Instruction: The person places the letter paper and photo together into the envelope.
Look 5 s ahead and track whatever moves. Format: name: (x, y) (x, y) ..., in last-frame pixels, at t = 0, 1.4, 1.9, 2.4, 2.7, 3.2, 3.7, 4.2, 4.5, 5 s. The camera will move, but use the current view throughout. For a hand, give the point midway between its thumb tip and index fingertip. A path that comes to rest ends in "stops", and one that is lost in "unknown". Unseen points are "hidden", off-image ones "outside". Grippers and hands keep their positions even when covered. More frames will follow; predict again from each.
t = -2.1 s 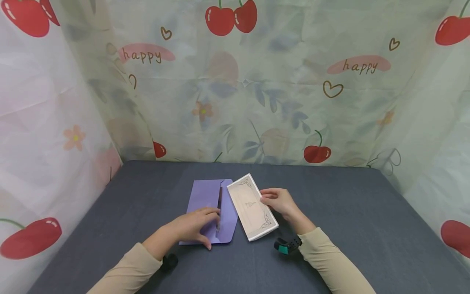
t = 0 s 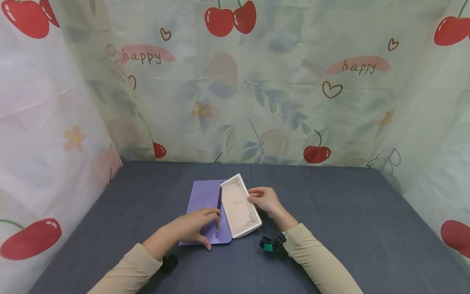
cream folded letter paper with ornate border: (240, 206) (233, 208) (230, 208) (229, 209) (228, 209) stops
right hand: (247, 194) (242, 197) (239, 199) (238, 199) (237, 201) (236, 201) (234, 202) stops

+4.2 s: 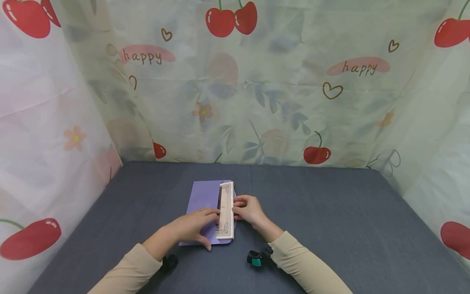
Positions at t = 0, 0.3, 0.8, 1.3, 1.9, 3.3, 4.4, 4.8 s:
right hand: (233, 202) (232, 202) (231, 202) (230, 202) (228, 202) (224, 203) stops

